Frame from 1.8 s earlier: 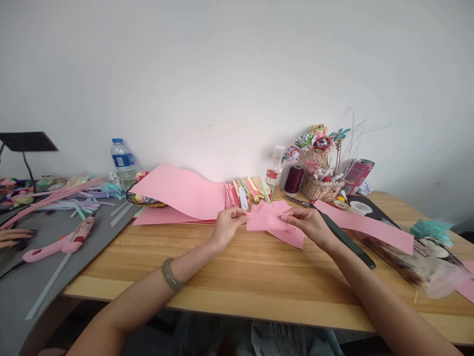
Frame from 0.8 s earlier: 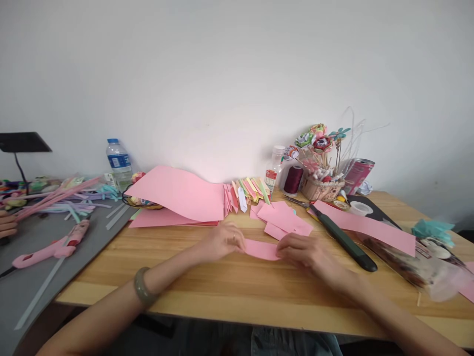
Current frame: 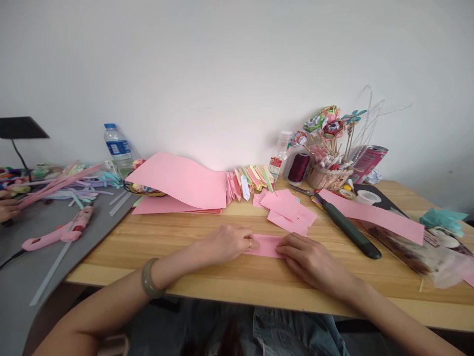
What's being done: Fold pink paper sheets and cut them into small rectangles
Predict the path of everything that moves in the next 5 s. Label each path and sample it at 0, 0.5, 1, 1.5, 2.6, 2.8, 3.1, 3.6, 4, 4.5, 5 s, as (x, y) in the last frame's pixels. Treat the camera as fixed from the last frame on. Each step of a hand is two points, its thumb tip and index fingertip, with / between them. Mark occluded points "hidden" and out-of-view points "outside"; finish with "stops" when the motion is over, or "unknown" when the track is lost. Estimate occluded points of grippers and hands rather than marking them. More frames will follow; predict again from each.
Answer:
small folded pink paper: (265, 246) (262, 247) (261, 246) (260, 245) (263, 248) (258, 247) stops
dark green utility knife: (349, 226) (349, 226) (349, 226) (349, 226) (336, 216) (337, 215) (336, 218) (300, 283) (297, 284) (294, 283) (294, 283)
left hand: (249, 245)/(255, 246) (251, 246)/(263, 246) (248, 246)/(265, 242) (244, 251)/(255, 246) (258, 243)/(252, 235) (252, 236)/(259, 233) (257, 244)/(262, 238) (255, 244)/(259, 228) stops
right hand: (286, 253)/(277, 256) (278, 253)/(264, 241) (281, 254)/(264, 241) (286, 254)/(268, 241) (331, 221)/(342, 214) (334, 219)/(343, 221) (333, 228)/(338, 216) (326, 306)/(296, 279) (327, 306)/(290, 282) (315, 304)/(284, 276) (326, 311)/(287, 276)

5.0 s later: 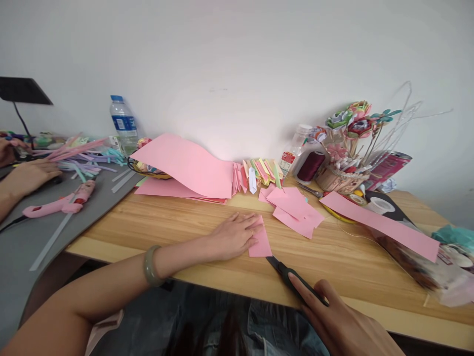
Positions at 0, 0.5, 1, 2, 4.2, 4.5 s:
dark green utility knife: (295, 282) (291, 270) (281, 243) (355, 215) (383, 230) (383, 230)
pile of small pink paper rectangles: (293, 209) (293, 209) (293, 209) (293, 209) hidden (283, 219)
right hand: (327, 314)/(290, 274) (304, 283)/(285, 258) (293, 255)/(278, 234) (350, 218)/(354, 214) unknown

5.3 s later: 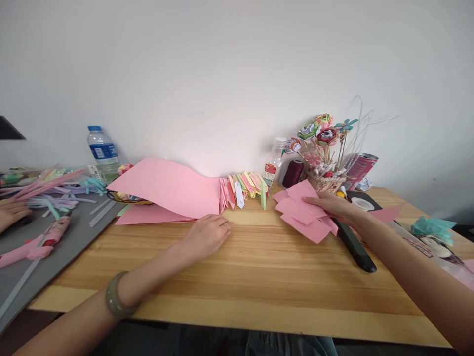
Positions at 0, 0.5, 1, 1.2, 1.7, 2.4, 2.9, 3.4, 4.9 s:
pile of small pink paper rectangles: (305, 211) (288, 218) (283, 210) stops
large pink paper sheet: (167, 186) (167, 186) (167, 186) (167, 186) (167, 186) (178, 190) (214, 276) (209, 280) (194, 281)
bunch of folded pink paper strips: (226, 192) (226, 192) (226, 192) (226, 192) (226, 192) (226, 192) (226, 192) (226, 192) (238, 206)
left hand: (229, 231)/(232, 228) (214, 225)/(224, 219) (192, 221)/(208, 208) (194, 217)/(206, 210) (178, 212)/(201, 199) (181, 209)/(196, 202) (170, 301)/(208, 293) (182, 333)/(216, 334) (173, 332)/(200, 335)
right hand: (300, 200)/(300, 203) (304, 191)/(294, 191) (291, 227)/(288, 216) (297, 215)/(290, 213) (298, 217)/(292, 202) (284, 218)/(278, 195) (268, 250)/(249, 235) (246, 228)/(232, 217) (235, 210)/(240, 209)

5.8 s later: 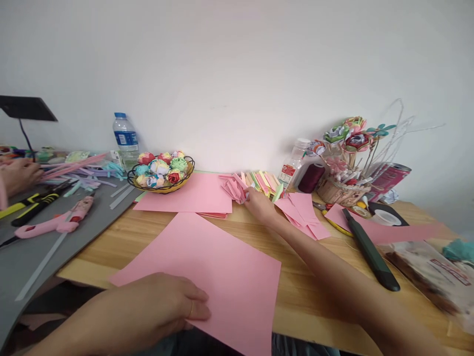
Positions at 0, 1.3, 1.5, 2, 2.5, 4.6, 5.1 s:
large pink paper sheet: (213, 275) (224, 269) (223, 271) (248, 263) (238, 283) hidden (239, 232)
clear plastic snack bag: (433, 276) (433, 276) (433, 276) (433, 276) (433, 276) (428, 279) (468, 217)
left hand: (189, 320)/(219, 323) (231, 256)/(245, 237) (230, 249)/(242, 252) (254, 247)/(268, 248) (225, 242)/(231, 224) unknown
right hand: (241, 202)/(244, 196) (289, 265)/(280, 245) (290, 268)/(278, 253) (321, 267)/(305, 259) (317, 305)/(295, 275) (452, 264)/(471, 284) outside

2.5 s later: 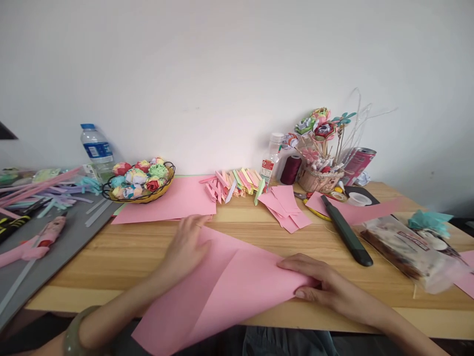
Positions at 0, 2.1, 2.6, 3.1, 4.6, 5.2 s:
large pink paper sheet: (222, 282) hidden (222, 231) (223, 233) (231, 255) (230, 253)
clear plastic snack bag: (407, 250) (392, 250) (423, 189) (397, 193) stops
right hand: (296, 291)/(277, 265) (412, 233)/(429, 248) (442, 174)/(448, 175) (406, 172)/(403, 172) (287, 269)/(273, 260) (290, 262)/(277, 256)

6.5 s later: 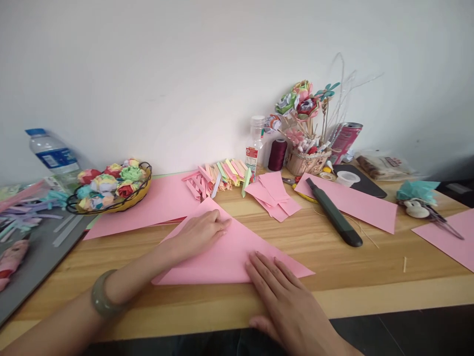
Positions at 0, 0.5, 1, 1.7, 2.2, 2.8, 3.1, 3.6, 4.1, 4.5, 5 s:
left hand: (228, 231)/(232, 225) (228, 242)/(230, 226) (228, 241)/(230, 225) (228, 242)/(229, 224) (229, 230)/(235, 219) (217, 216)/(236, 218) (214, 216)/(234, 218) (225, 223)/(236, 219) (224, 225)/(238, 221) (226, 228)/(237, 214) (225, 229)/(236, 215)
right hand: (247, 317)/(245, 265) (282, 346)/(279, 275) (320, 340)/(314, 288) (284, 338)/(278, 273) (292, 295)/(286, 240) (249, 264)/(236, 229) (242, 271)/(228, 231) (263, 274)/(244, 230) (190, 345)/(172, 269) outside/(153, 286) (305, 320)/(285, 258)

